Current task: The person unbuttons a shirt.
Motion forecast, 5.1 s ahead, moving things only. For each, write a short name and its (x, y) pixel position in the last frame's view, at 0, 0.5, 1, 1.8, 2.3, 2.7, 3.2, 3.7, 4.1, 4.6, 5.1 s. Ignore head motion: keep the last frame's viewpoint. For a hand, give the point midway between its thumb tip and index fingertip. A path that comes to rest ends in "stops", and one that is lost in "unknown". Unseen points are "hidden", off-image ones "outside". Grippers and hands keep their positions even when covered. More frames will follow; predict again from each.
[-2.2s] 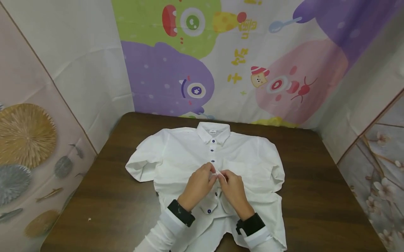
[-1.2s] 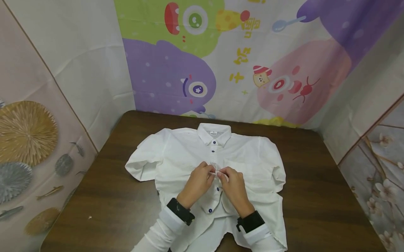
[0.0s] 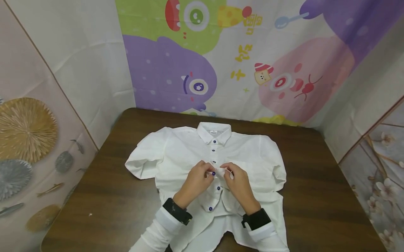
white short-sleeved shirt: (214, 178) (214, 178) (214, 178) (214, 178) (214, 181) (215, 184) stops
left hand: (210, 172) (205, 183) (202, 189) (201, 188) (203, 188) (208, 184) (217, 173) (216, 169) (216, 169) (215, 170) (212, 173)
right hand: (221, 167) (227, 176) (212, 174) (213, 171) (213, 172) (214, 179) (218, 174) (220, 169) (220, 168) (220, 167) (222, 170)

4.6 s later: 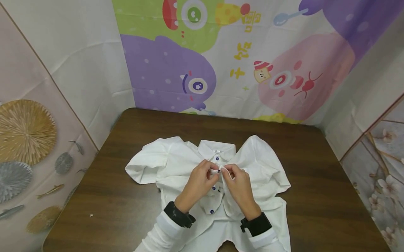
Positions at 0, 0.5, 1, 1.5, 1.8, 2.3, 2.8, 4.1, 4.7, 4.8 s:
left hand: (214, 169) (211, 173) (204, 189) (203, 193) (203, 194) (204, 193) (207, 184) (217, 161) stops
right hand: (220, 167) (222, 169) (229, 180) (206, 174) (207, 172) (213, 172) (216, 169) (221, 159) stops

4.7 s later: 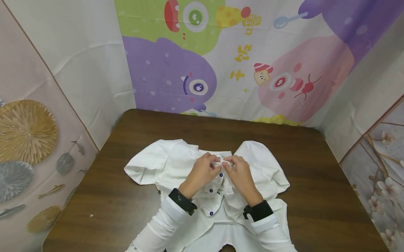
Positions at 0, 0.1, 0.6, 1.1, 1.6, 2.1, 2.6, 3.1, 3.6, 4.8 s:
left hand: (217, 163) (218, 163) (217, 163) (216, 163) (216, 165) (212, 167) (209, 171) (208, 172) (206, 163) (216, 156)
right hand: (221, 160) (221, 160) (221, 161) (222, 161) (222, 162) (224, 169) (220, 171) (217, 165) (219, 160) (221, 155)

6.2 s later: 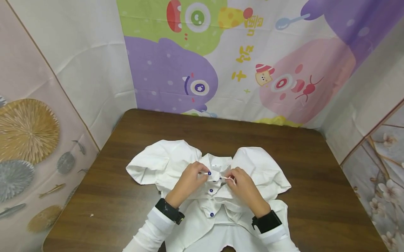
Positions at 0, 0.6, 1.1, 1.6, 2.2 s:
white short-sleeved shirt: (217, 192) (217, 192) (217, 192) (217, 192) (218, 184)
left hand: (205, 172) (203, 166) (207, 169) (198, 163) (198, 132)
right hand: (224, 176) (227, 163) (222, 164) (232, 162) (235, 137)

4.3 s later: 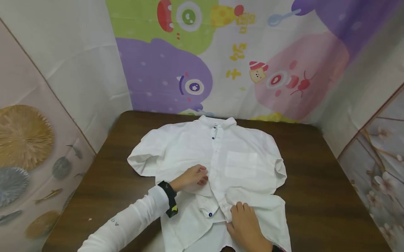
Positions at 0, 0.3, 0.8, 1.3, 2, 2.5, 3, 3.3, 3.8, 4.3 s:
left hand: (205, 169) (213, 158) (217, 151) (216, 151) (186, 160) (185, 205) (187, 218) (178, 229) (179, 205) (169, 181)
right hand: (227, 213) (235, 205) (233, 207) (230, 225) (219, 195) (214, 202) (200, 207) (202, 201) (202, 202) unknown

